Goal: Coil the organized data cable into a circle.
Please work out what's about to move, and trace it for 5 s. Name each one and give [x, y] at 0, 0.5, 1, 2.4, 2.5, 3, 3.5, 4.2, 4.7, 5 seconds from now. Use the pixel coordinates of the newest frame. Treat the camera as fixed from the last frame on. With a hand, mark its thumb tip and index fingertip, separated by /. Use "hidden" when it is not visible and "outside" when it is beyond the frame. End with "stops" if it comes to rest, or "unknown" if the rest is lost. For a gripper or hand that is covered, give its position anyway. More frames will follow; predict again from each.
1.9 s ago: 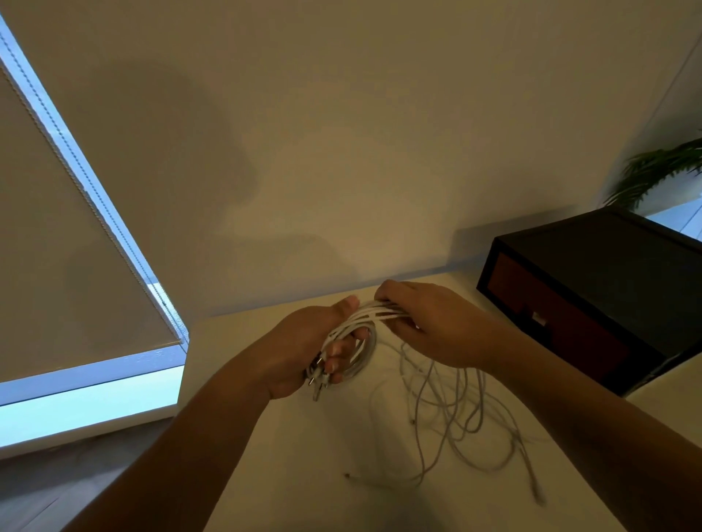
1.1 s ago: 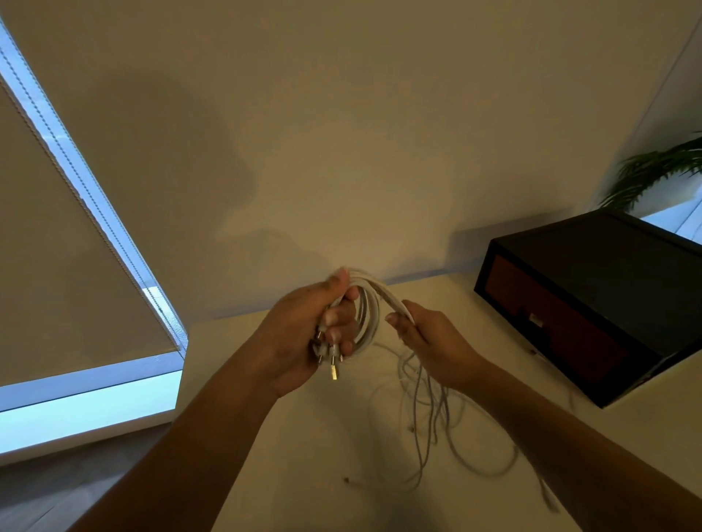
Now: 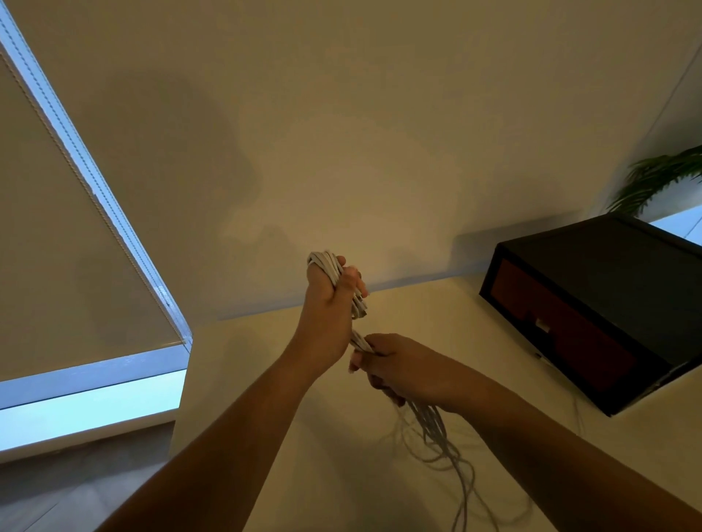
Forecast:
bundle of white data cables: [342, 285] [341, 301] [358, 322] [368, 371] [370, 369] [370, 378] [364, 395] [368, 389] [361, 373] [341, 337]
left hand: [346, 264]/[349, 264] [367, 301]/[358, 311] [371, 342]/[360, 337] [384, 383]/[401, 363] [385, 378]/[402, 360] [396, 362]/[402, 364] [398, 390]/[399, 387] [395, 373]/[405, 382] [383, 347]/[376, 377] [346, 305]/[361, 326]
right hand: [352, 351]/[352, 369] [376, 320]/[379, 335] [368, 341]/[372, 321] [380, 319]/[376, 321] [384, 316]/[382, 302] [395, 340]/[383, 323] [385, 366]/[373, 357] [399, 359]/[394, 319] [409, 325]/[421, 328] [437, 301]/[439, 316]

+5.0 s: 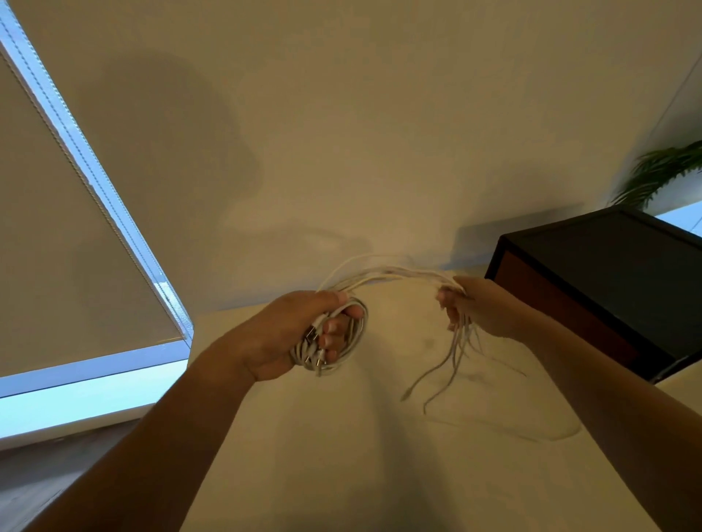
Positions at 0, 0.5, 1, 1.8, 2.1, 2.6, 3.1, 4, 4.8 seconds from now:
bundle of white data cables: [342, 327] [352, 337] [355, 351] [373, 338] [372, 324] [377, 322] [381, 322] [388, 379] [368, 326]
left hand: [347, 295]/[363, 316] [363, 306]/[377, 328] [382, 333]/[369, 349] [373, 291]/[377, 315] [374, 279]/[370, 305] [376, 283]/[393, 302] [379, 289]/[390, 302] [381, 365]/[387, 369] [349, 305]/[358, 319]
right hand: [438, 293]/[440, 307] [410, 327]/[407, 290] [376, 309]/[382, 316] [394, 299]/[365, 311] [393, 302]/[367, 310] [389, 303]/[374, 293] [396, 301]/[384, 296] [376, 340]/[373, 327] [392, 348]/[379, 288]

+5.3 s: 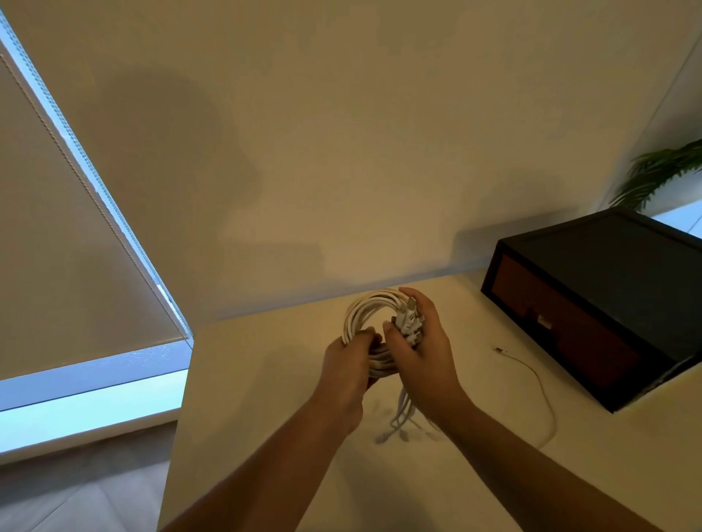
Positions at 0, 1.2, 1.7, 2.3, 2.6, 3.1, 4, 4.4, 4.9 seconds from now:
bundle of white data cables: [382, 332] [388, 373] [372, 375] [371, 365] [365, 362] [360, 370] [348, 365] stops
left hand: [376, 333]/[391, 337] [390, 334]/[386, 347] [370, 337]/[370, 351] [377, 330]/[367, 338] [377, 324]/[372, 340] [379, 344]/[361, 349] [371, 342]/[348, 344] [367, 339]/[347, 342] [364, 339]/[342, 344]
right hand: [386, 323]/[395, 291] [390, 351]/[378, 304] [421, 331]/[406, 345] [415, 333]/[423, 324] [407, 352]/[416, 306] [395, 380]/[389, 324] [448, 334]/[445, 337] [438, 358]/[436, 352] [465, 314]/[463, 323]

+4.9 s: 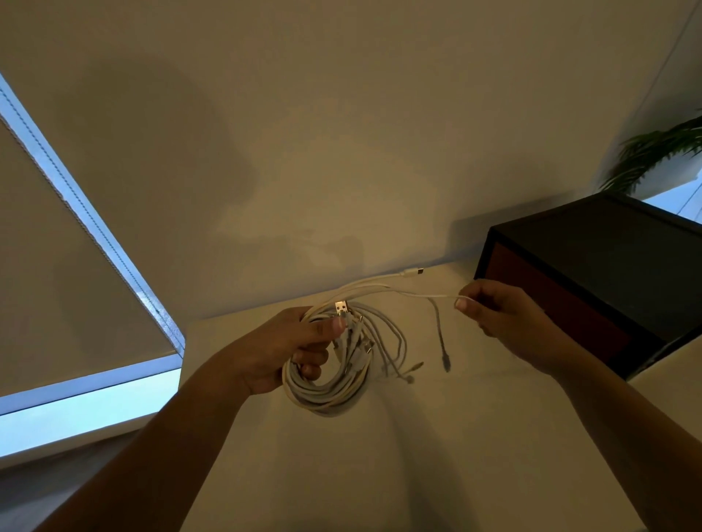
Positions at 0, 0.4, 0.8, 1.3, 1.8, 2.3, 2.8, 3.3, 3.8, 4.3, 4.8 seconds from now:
bundle of white data cables: [336, 356] [348, 360] [348, 366] [348, 355] [356, 361] [357, 366] [360, 360] [347, 352] [357, 368] [364, 373] [371, 368]
left hand: [353, 330]/[332, 337] [358, 329]/[343, 338] [364, 336]/[344, 341] [358, 323]/[349, 331] [369, 332]/[355, 338] [376, 336]/[359, 344] [378, 328]/[363, 339] [362, 319]/[351, 328] [379, 338]/[363, 343] [387, 344]/[370, 348] [394, 337]/[373, 341]
right hand: [457, 302]/[455, 311] [420, 329]/[401, 304] [411, 307]/[404, 304] [418, 351]/[418, 348] [398, 319]/[395, 270] [410, 303]/[397, 305] [420, 314]/[416, 315] [408, 367]/[408, 323] [386, 333]/[385, 275] [364, 349]/[367, 308] [376, 333]/[386, 290]

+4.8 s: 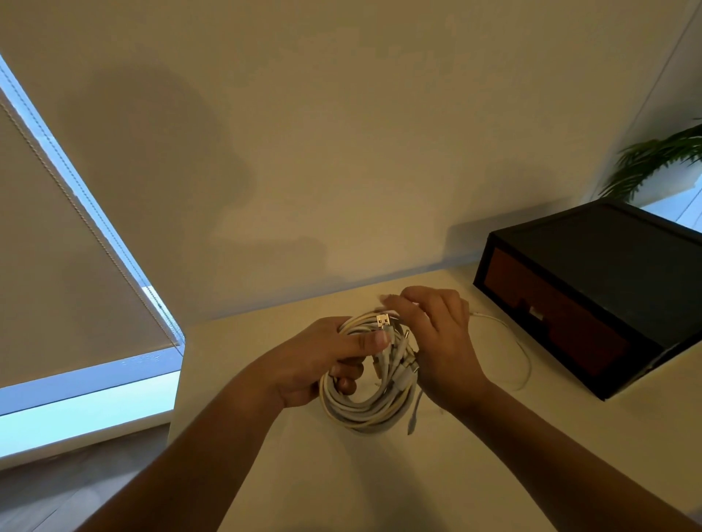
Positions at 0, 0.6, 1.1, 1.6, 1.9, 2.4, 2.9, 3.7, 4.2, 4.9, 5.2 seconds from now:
bundle of white data cables: [371, 371] [374, 366] [367, 365] [359, 364] [365, 361] [367, 345] [375, 338] [402, 411] [389, 399] [389, 386] [379, 377]
left hand: [394, 340]/[373, 344] [394, 337]/[374, 340] [397, 344]/[378, 344] [380, 337]/[364, 343] [377, 327]/[363, 337] [372, 308]/[365, 320] [378, 307]/[379, 321] [421, 376]/[409, 398] [385, 395]/[382, 388] [386, 384]/[380, 357] [371, 367]/[372, 354]
right hand: [376, 336]/[387, 294] [378, 332]/[388, 292] [395, 330]/[389, 323] [388, 341]/[392, 362] [389, 368]/[391, 371] [403, 329]/[362, 346] [383, 340]/[375, 332] [396, 386]/[395, 385] [389, 380]/[390, 378] [397, 347]/[398, 351] [390, 327]/[394, 362]

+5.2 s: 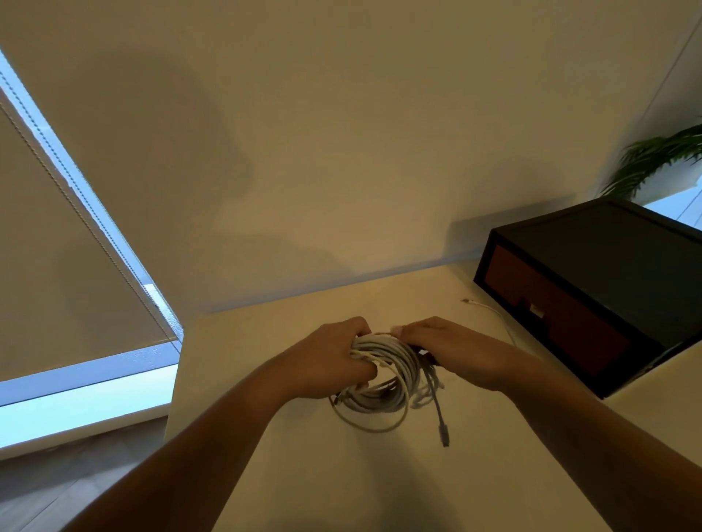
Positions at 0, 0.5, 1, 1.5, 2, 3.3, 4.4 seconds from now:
bundle of white data cables: [378, 375] [375, 370] [366, 364] [367, 368] [363, 368] [363, 356] [364, 373]
left hand: [370, 365]/[372, 352] [371, 357]/[371, 348] [363, 353]/[370, 356] [367, 357]/[374, 363] [363, 355]/[367, 356] [359, 345]/[360, 351] [364, 367]/[365, 364]
right hand: [390, 325]/[394, 360] [381, 359]/[372, 327] [382, 362]/[378, 332] [377, 350]/[375, 340] [386, 339]/[383, 333] [398, 326]/[386, 310] [412, 329]/[409, 322]

